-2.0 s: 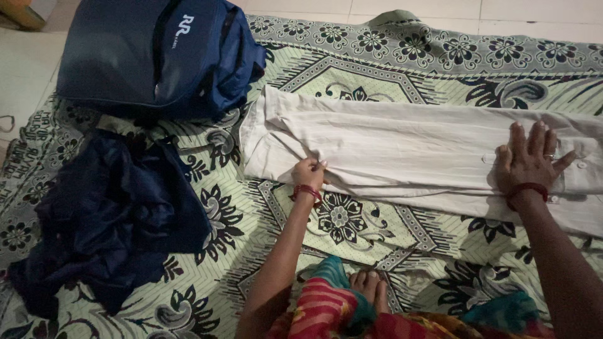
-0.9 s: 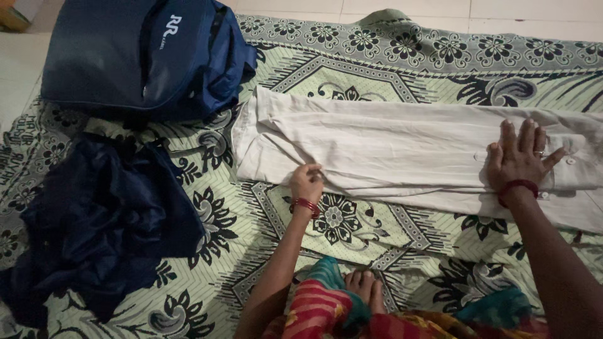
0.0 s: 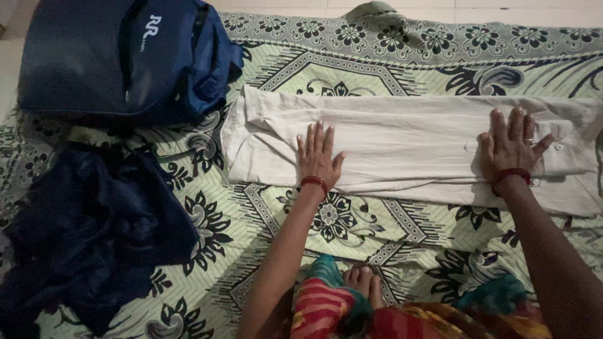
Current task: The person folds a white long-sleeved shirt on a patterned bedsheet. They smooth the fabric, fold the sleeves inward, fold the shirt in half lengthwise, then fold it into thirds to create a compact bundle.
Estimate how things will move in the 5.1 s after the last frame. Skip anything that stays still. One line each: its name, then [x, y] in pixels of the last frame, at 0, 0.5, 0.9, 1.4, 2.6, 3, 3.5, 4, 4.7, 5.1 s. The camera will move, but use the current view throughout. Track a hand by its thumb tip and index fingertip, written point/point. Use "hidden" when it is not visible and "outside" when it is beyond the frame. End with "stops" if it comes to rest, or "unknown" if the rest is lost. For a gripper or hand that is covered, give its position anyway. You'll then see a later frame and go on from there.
left hand: [342, 152]/[330, 125] [345, 152]/[332, 126] [341, 153]/[329, 126] [341, 153]/[330, 126] [342, 153]/[332, 125] [344, 152]/[333, 125] [344, 152]/[334, 126] [342, 142]/[331, 118] [286, 143]/[272, 122] [255, 127]/[258, 114]
right hand: [485, 137]/[498, 112] [360, 164]/[367, 135] [408, 156]/[423, 130] [494, 148]/[513, 124] [529, 132]/[552, 113] [418, 142]/[422, 115] [392, 132]/[405, 107] [371, 147]/[375, 122] stops

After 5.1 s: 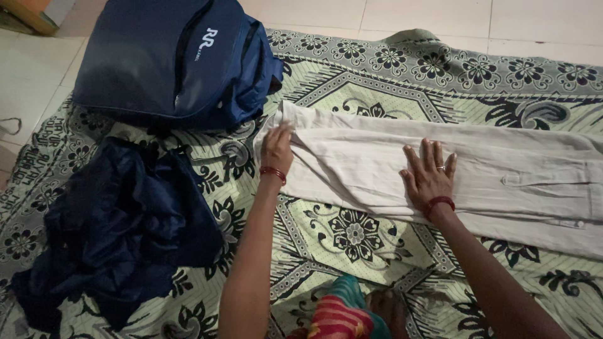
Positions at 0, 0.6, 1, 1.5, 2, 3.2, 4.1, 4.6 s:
left hand: [286, 137]/[291, 125] [275, 114]/[272, 107] [300, 134]/[288, 127] [279, 137]/[278, 131] [285, 152]/[280, 144] [288, 160]/[288, 147] [275, 153]/[271, 150] [288, 159]/[290, 157]

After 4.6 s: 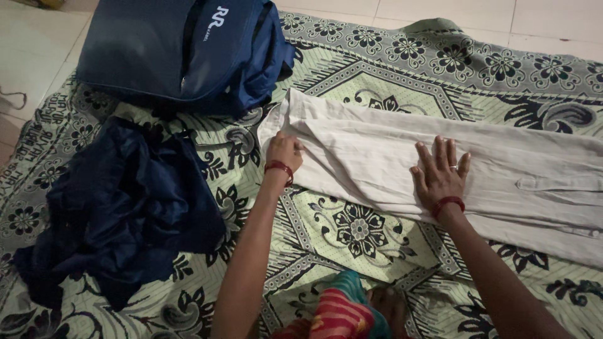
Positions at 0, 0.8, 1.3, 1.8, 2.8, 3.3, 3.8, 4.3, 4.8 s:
left hand: [296, 151]/[298, 149] [309, 124]/[294, 112] [303, 117]/[293, 130] [309, 130]/[295, 134] [307, 125]/[305, 100] [312, 127]/[315, 107] [382, 158]/[385, 137] [333, 147]/[328, 120] [394, 162]/[387, 134]

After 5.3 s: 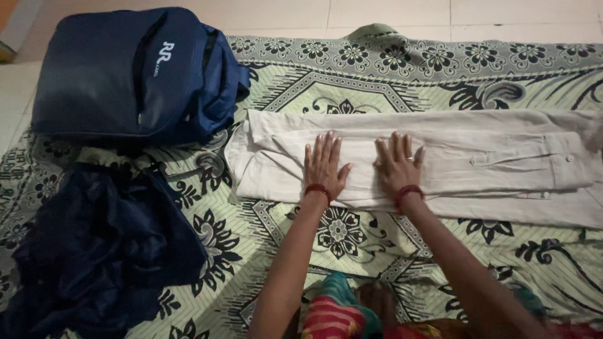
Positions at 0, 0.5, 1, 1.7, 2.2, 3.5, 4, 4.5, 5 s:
white long-sleeved shirt: [415, 163] [415, 163] [415, 163] [415, 163] [415, 163] [402, 159] stops
right hand: [374, 163]/[377, 139] [392, 169]/[405, 141] [401, 153]/[418, 124] [472, 136]/[493, 106] [465, 159]/[479, 130] [544, 157]/[589, 156] [544, 159]/[590, 155] [548, 160]/[583, 152] [558, 151]/[582, 136]

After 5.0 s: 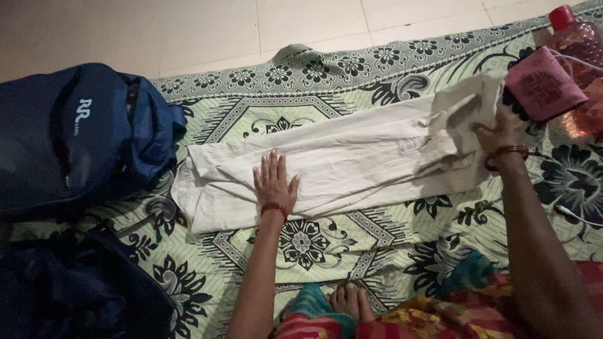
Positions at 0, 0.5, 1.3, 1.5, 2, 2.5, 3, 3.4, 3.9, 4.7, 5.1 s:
white long-sleeved shirt: [351, 160] [334, 166] [316, 169] [308, 168] [308, 167] [284, 167] [261, 174] [261, 179] [263, 178] [264, 177] [311, 166]
left hand: [298, 175]/[282, 152] [367, 157]/[367, 145] [382, 133]/[390, 138] [363, 141]/[367, 146] [312, 146]/[325, 147] [233, 159]/[239, 158] [182, 169]/[198, 164] [184, 180]/[194, 174] [185, 175]/[176, 155] [187, 173]/[181, 176] [231, 159]/[223, 159]
right hand: [471, 127]/[485, 112] [449, 125]/[467, 124] [378, 152]/[386, 134] [352, 180]/[358, 148] [427, 149]/[424, 142] [419, 162]/[419, 161] [419, 164]/[416, 163] [420, 164]/[417, 161] [419, 162]/[415, 160] [328, 148]/[339, 151] [378, 139]/[385, 141]

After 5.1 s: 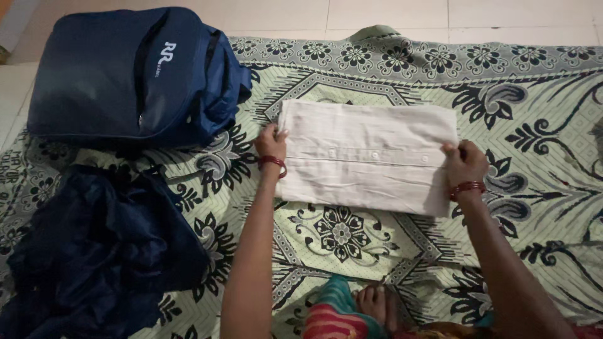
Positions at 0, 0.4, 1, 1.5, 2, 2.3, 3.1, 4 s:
white long-sleeved shirt: [367, 157] [380, 156] stops
left hand: [286, 131]/[278, 130] [293, 125]/[284, 114] [376, 164]/[376, 137] [335, 143]/[326, 117] [322, 143]/[319, 118] stops
right hand: [448, 145]/[454, 149] [473, 150]/[483, 142] [391, 160]/[406, 131] [395, 160]/[410, 132] [397, 154]/[411, 129] [337, 146]/[343, 117] [313, 140]/[307, 117] [379, 135]/[387, 107]

